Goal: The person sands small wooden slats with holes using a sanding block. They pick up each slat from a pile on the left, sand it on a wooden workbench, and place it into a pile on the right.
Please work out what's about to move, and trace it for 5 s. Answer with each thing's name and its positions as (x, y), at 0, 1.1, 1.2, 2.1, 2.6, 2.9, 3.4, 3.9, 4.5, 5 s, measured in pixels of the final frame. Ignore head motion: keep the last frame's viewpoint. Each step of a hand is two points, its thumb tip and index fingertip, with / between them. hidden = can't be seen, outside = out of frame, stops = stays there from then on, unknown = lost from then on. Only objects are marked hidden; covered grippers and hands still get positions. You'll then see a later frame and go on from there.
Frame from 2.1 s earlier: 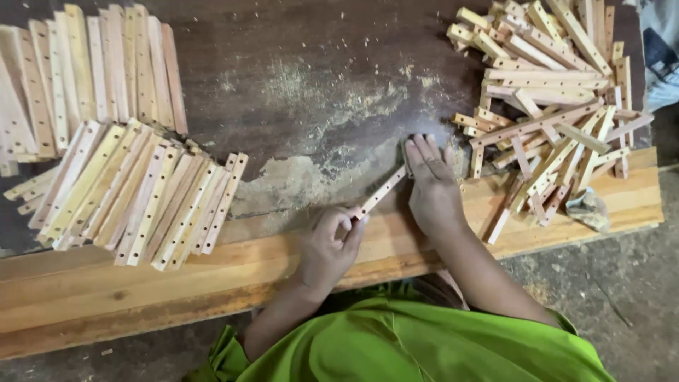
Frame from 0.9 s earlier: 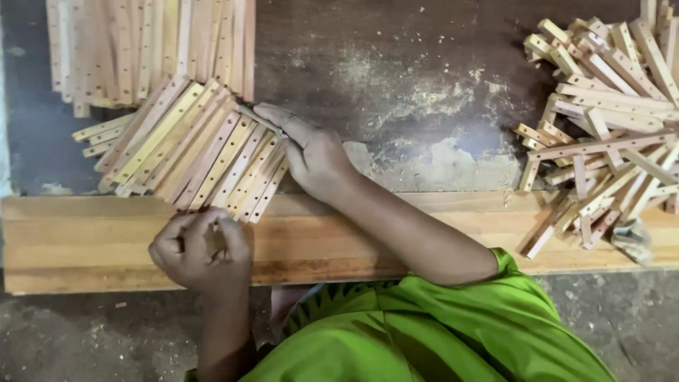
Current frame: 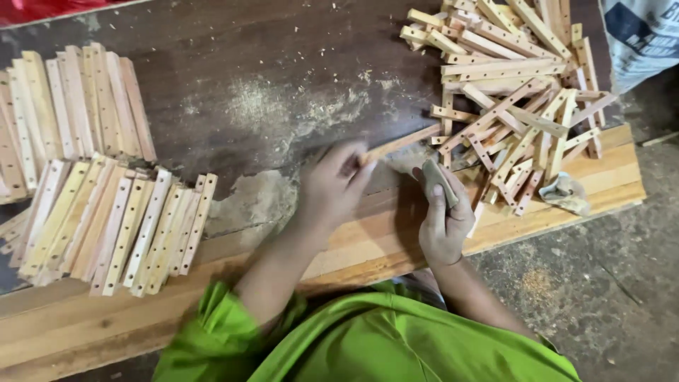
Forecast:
gray sanding block: (438, 183) (327, 210) (317, 220) (340, 178) (317, 216) (353, 159) (349, 161) (338, 170) (344, 162) (313, 223)
golden wooden slat with holes: (399, 143) (329, 196) (330, 198) (323, 199) (324, 199) (319, 206) (314, 208) (311, 202) (309, 204) (321, 204)
left hand: (379, 164)/(371, 151) (312, 233)/(293, 249) (310, 234)/(293, 251) (307, 234)/(288, 249) (311, 232)/(293, 233) (313, 232)/(297, 240) (303, 233)/(290, 231) (303, 230)/(282, 232) (302, 229)/(287, 221) (302, 237)/(285, 240)
right hand: (439, 184)/(441, 166) (348, 215)/(323, 193) (335, 233)/(307, 213) (358, 207)/(326, 182) (343, 225)/(315, 202) (364, 189)/(341, 163) (359, 179)/(341, 154) (351, 199)/(329, 173) (356, 191)/(334, 166) (342, 233)/(316, 209)

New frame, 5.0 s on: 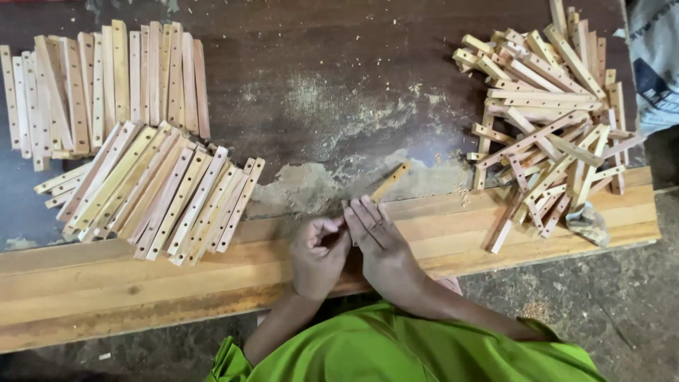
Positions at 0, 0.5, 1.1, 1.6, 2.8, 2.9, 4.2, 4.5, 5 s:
gray sanding block: (353, 215) (368, 195) (395, 144) (372, 181) (390, 123) (324, 124) (476, 190) (468, 198) (363, 218)
golden wooden slat with holes: (377, 194) (373, 183) (362, 186) (368, 187) (323, 198) (268, 196) (148, 202) stops
tan wooden slat with holes: (494, 135) (494, 135) (494, 135) (494, 135) (494, 135) (494, 135) (494, 135) (494, 136) (361, 191)
left hand: (349, 225)/(333, 225) (352, 223)/(336, 232) (347, 214)/(333, 206) (348, 222)/(331, 218) (291, 235)/(288, 235) (243, 244)/(241, 246) (437, 157)/(443, 127) (472, 137)/(477, 126) (341, 229)/(336, 221)
right hand: (381, 229)/(357, 203) (387, 227)/(365, 200) (404, 161)/(388, 136) (381, 203)/(364, 183) (390, 134)/(382, 114) (321, 133)/(313, 111) (470, 181)/(486, 182) (472, 196)/(477, 193) (371, 226)/(358, 210)

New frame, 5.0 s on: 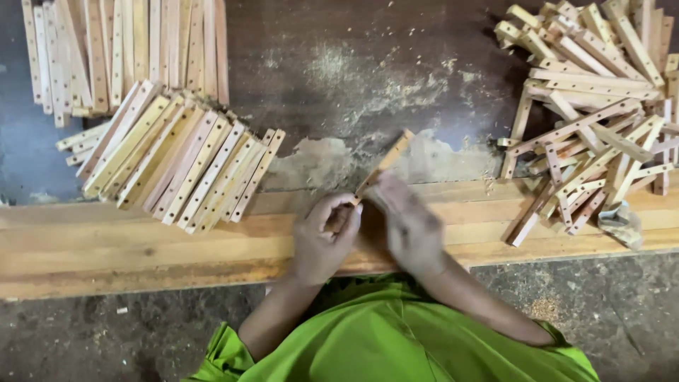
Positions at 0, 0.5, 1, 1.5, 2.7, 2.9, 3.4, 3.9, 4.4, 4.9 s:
gray sanding block: (382, 195) (349, 202) (376, 170) (403, 137) (390, 139) (394, 139) (382, 160) (352, 191) (380, 156) (401, 139)
tan wooden slat with holes: (383, 166) (372, 174) (369, 174) (369, 179) (363, 178) (364, 174) (367, 175) (373, 175) (370, 176) (369, 179)
left hand: (358, 205)/(353, 196) (352, 215)/(333, 204) (351, 214)/(334, 205) (348, 213)/(333, 203) (345, 211)/(332, 203) (346, 204)/(335, 197) (347, 210)/(333, 206) (346, 213)/(336, 219) (352, 211)/(338, 223) (351, 207)/(337, 204)
right hand: (390, 204)/(378, 186) (364, 213)/(345, 193) (386, 190)/(367, 166) (427, 173)/(397, 134) (396, 173)/(374, 148) (400, 159)/(383, 130) (384, 193)/(362, 166) (367, 204)/(342, 182) (400, 185)/(373, 158) (411, 159)/(391, 132)

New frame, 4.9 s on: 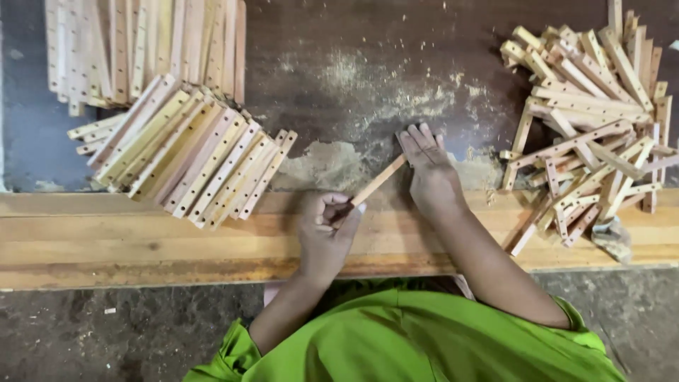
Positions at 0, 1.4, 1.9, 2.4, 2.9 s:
gray sanding block: (408, 143) (412, 140) (385, 186) (408, 148) (245, 87)
tan wooden slat with holes: (380, 179) (379, 177) (394, 174) (380, 181) (162, 161)
left hand: (361, 206)/(347, 203) (362, 205)/(346, 200) (367, 213)/(355, 214) (364, 209)/(362, 204) (134, 219)/(131, 214)
right hand: (417, 164)/(399, 136) (420, 156)/(406, 128) (392, 204)/(370, 187) (415, 178)/(395, 146) (267, 105)/(242, 74)

